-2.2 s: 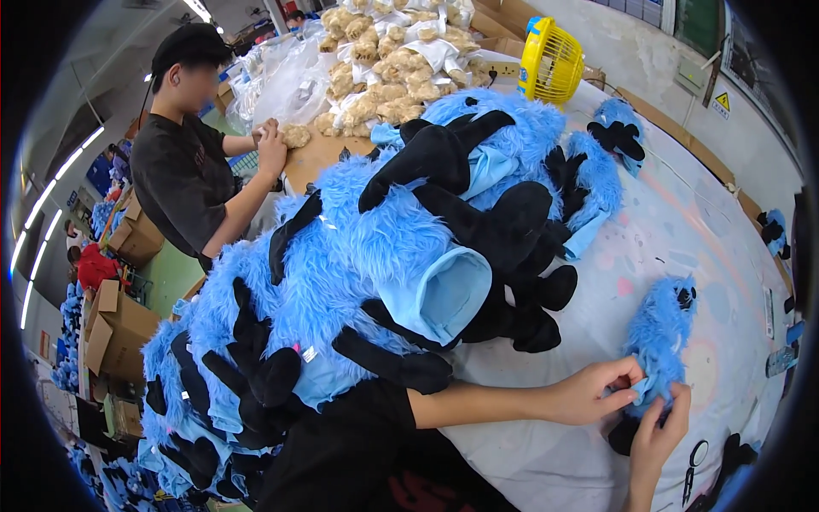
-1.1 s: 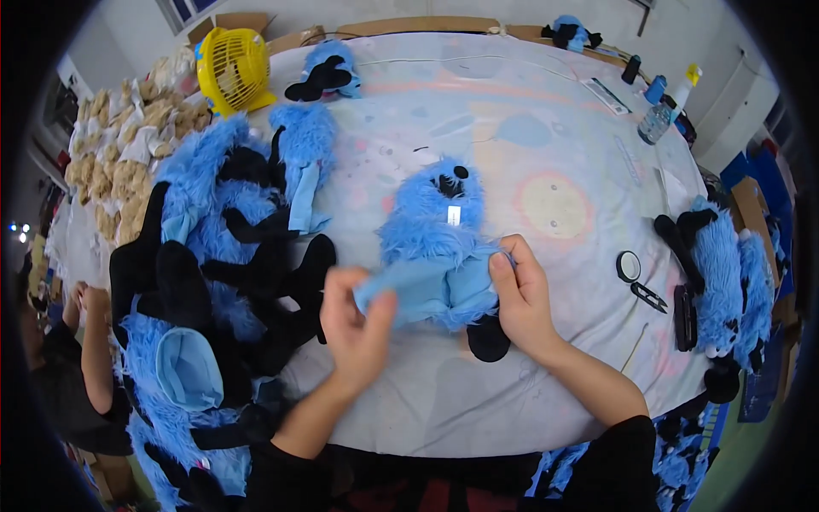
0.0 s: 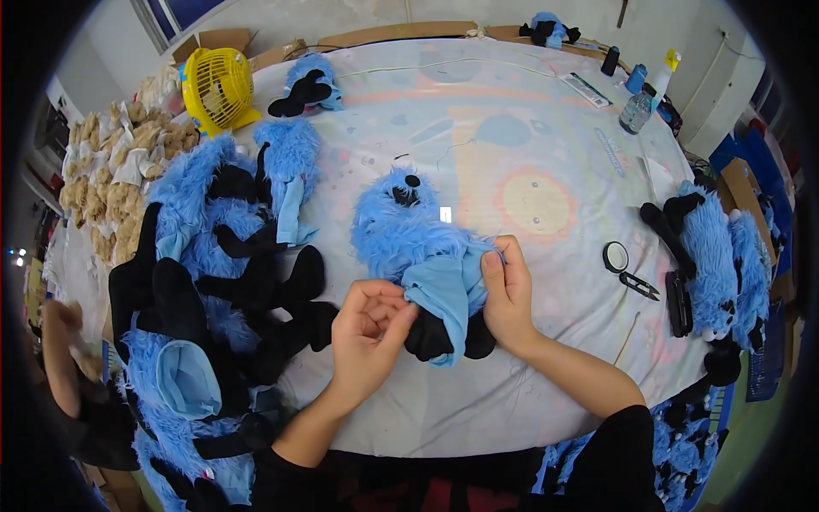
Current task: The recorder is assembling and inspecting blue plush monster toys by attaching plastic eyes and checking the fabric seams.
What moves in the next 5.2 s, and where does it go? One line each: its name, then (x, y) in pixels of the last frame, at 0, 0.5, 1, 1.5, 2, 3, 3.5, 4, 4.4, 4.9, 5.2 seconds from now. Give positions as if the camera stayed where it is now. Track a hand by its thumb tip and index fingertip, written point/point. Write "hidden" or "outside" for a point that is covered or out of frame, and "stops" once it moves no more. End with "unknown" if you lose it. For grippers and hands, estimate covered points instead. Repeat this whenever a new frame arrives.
blue furry plush monster toy: (416, 256) (425, 256) (429, 249) (428, 260) (393, 291) (174, 460) hidden hidden hidden hidden (138, 449)
blue furry plush monster toy: hidden hidden hidden hidden hidden hidden hidden hidden (612, 425) (656, 432) (565, 354)
left hand: (416, 317)/(403, 295) (459, 396)/(462, 395) (461, 359)/(449, 346) (465, 386)/(475, 386) (311, 303)/(357, 295) (151, 464)/(139, 460) (343, 386)/(353, 366) (462, 332)/(473, 323) (458, 324)/(467, 315) (532, 409)/(571, 381) (490, 394)/(478, 333)
right hand: (486, 256)/(479, 253) (494, 239)/(485, 240) (502, 239)/(491, 239) (499, 244)/(490, 239) (441, 363)/(435, 362) (500, 470)/(489, 472) (555, 452)/(553, 453) (547, 441)/(549, 437) (605, 417)/(607, 410) (676, 463)/(689, 432) (605, 416)/(649, 357)

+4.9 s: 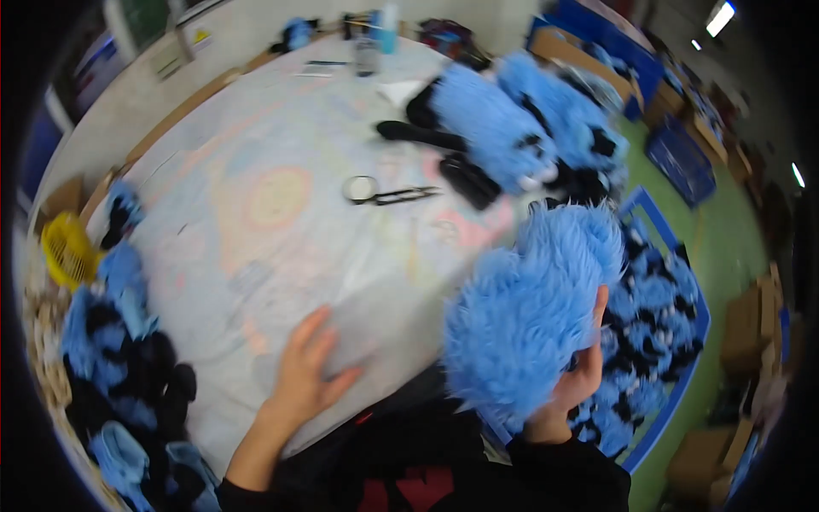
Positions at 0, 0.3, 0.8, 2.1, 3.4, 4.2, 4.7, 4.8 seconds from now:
blue furry plush monster toy: (527, 314) (268, 306) (267, 370) (262, 380) stops
left hand: (351, 365)/(334, 324) (262, 368)/(215, 326) (178, 336)/(198, 313) (226, 350)/(208, 329) (215, 350)/(197, 346) (216, 349)/(207, 347) (221, 356)/(205, 350) (226, 355)/(210, 346)
right hand: (586, 329)/(579, 288) (351, 341)/(339, 263) (370, 387)/(364, 370) (236, 317)/(229, 311) (230, 321)/(231, 304) (231, 324)/(231, 307) unknown

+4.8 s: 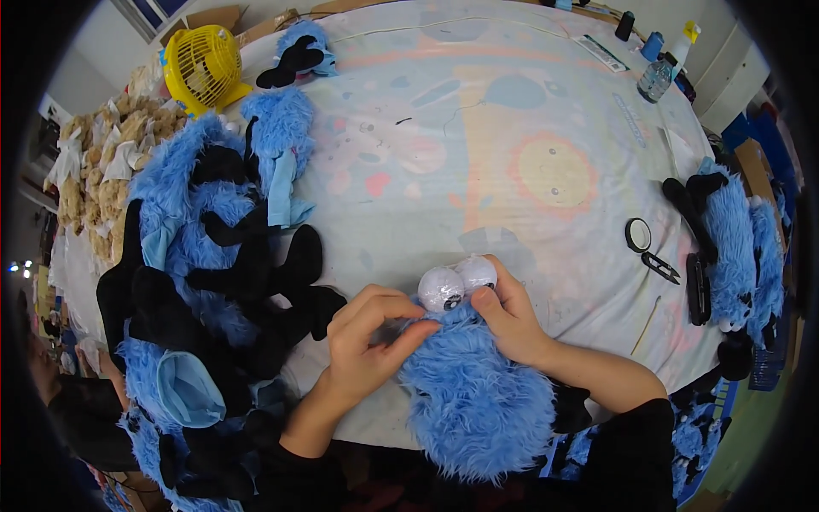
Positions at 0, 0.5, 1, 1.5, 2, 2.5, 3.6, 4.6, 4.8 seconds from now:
blue furry plush monster toy: (476, 390) (477, 392) (475, 386) (477, 390) (479, 388) (476, 389) (488, 409) stops
clear plastic film: (440, 293) (440, 297) (444, 293) (441, 305) (440, 327) (430, 322) stops
left hand: (428, 330)/(418, 315) (425, 330)/(420, 327) (411, 321)/(406, 309) (416, 338)/(411, 330) (439, 337)/(430, 307) (427, 336)/(425, 318) (435, 351)/(429, 351) (407, 328)/(415, 325) (406, 337)/(411, 335)
right hand: (471, 289)/(459, 270) (467, 295)/(462, 269) (463, 309)/(477, 258) (456, 319)/(474, 261) (449, 322)/(449, 294) (449, 316)/(442, 288) (474, 314)/(461, 300) (458, 327)/(463, 293) (459, 326)/(465, 289)

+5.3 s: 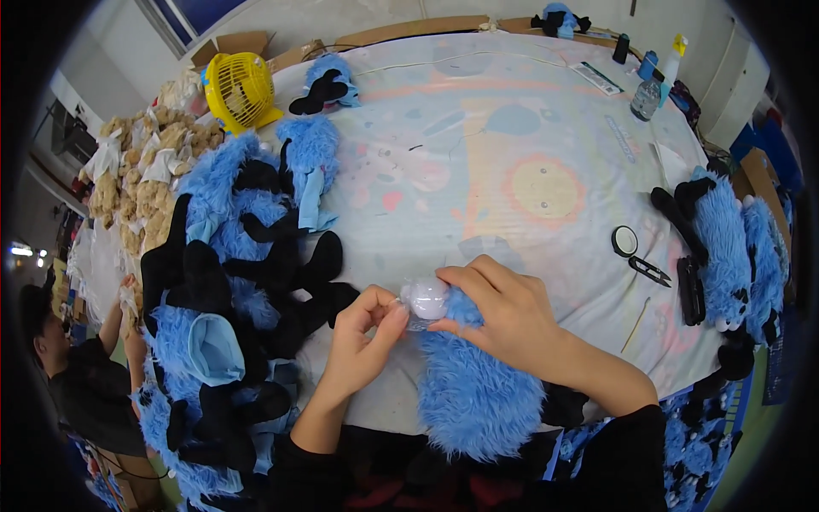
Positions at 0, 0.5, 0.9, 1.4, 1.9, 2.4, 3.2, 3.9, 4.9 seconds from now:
blue furry plush monster toy: (479, 381) (495, 383) (491, 360) (487, 359) (477, 373) (472, 363) (472, 370) (475, 367) (468, 352)
clear plastic film: (415, 307) (345, 324) hidden hidden hidden hidden hidden hidden hidden
left hand: (392, 322)/(392, 318) (276, 318)/(286, 326) (397, 495)/(385, 491) (465, 407)/(474, 388) (428, 308)/(424, 249) (424, 305)/(445, 262) (438, 308)/(441, 272) (430, 308)/(430, 290) (426, 311)/(432, 293)
right hand: (444, 321)/(452, 276) (453, 324)/(451, 307) (461, 291)/(454, 269) (461, 284)/(462, 248) (455, 309)/(467, 267) (454, 313)/(465, 269) (452, 317)/(463, 275) (457, 303)/(461, 279) (462, 314)/(455, 285)

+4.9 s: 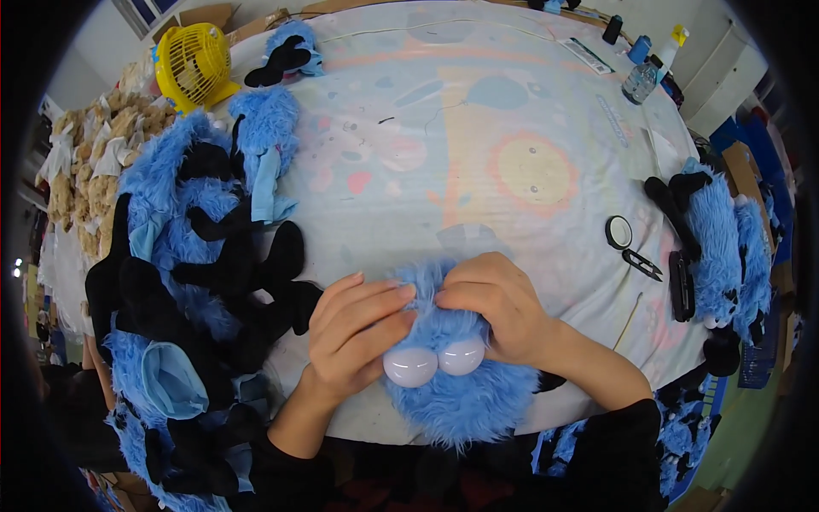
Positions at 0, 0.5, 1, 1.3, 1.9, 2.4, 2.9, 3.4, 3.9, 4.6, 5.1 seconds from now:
blue furry plush monster toy: (457, 371) (450, 376) (445, 370) (437, 358) (458, 376) (448, 372) (438, 354) (335, 315) (374, 294) (451, 278) (444, 294)
left hand: (405, 324)/(413, 305) (417, 336)/(406, 327) (415, 310)/(403, 288) (424, 319)/(411, 269) (405, 336)/(398, 348) (387, 330)/(389, 348) (385, 309)/(364, 265) (274, 281)/(274, 247) (341, 262)/(310, 216) (424, 373)/(405, 358) (406, 369)/(401, 363)
right hand: (446, 322)/(439, 293) (435, 331)/(422, 295) (431, 301)/(415, 269) (433, 286)/(419, 257) (429, 325)/(443, 247) (424, 320)/(421, 249) (441, 276)/(433, 220) (477, 355)/(463, 340) (480, 324)/(474, 275) (462, 277)/(442, 264) (456, 274)/(441, 269)

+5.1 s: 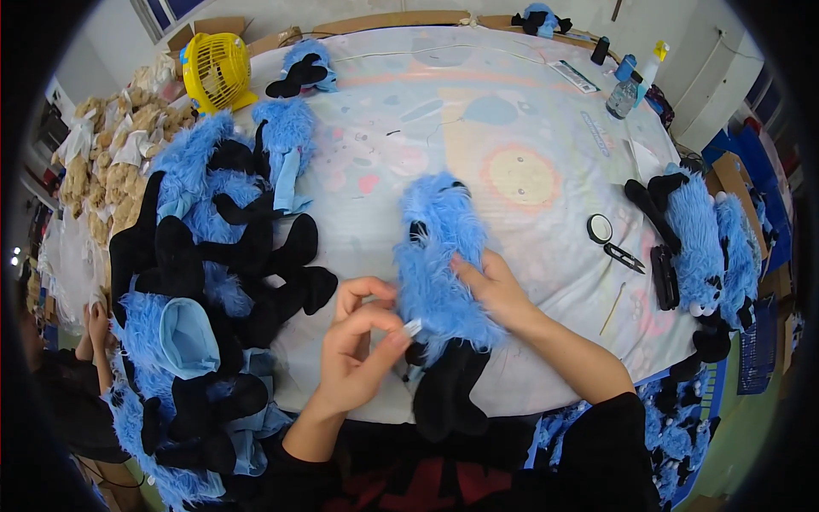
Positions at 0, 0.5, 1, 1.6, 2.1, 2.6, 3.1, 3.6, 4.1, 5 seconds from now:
blue furry plush monster toy: (444, 271) (443, 261) (451, 250) (445, 279) (455, 254) (445, 254) (429, 241) (408, 254) (422, 246) (429, 236)
left hand: (412, 332)/(407, 326) (414, 357)/(420, 346) (420, 349)/(418, 327) (419, 356)/(437, 341) (436, 327)/(440, 308) (433, 303)/(421, 306) (394, 297)/(391, 271) (324, 277)/(328, 266) (492, 392)/(511, 372) (461, 368)/(470, 361)
right hand: (455, 258)/(442, 257) (455, 252)/(443, 252) (447, 280)/(441, 249) (457, 267)/(451, 257) (474, 265)/(466, 232) (473, 312)/(471, 255) (447, 291)/(458, 246) (462, 283)/(468, 266) (459, 271)/(462, 262) (465, 257)/(464, 247)

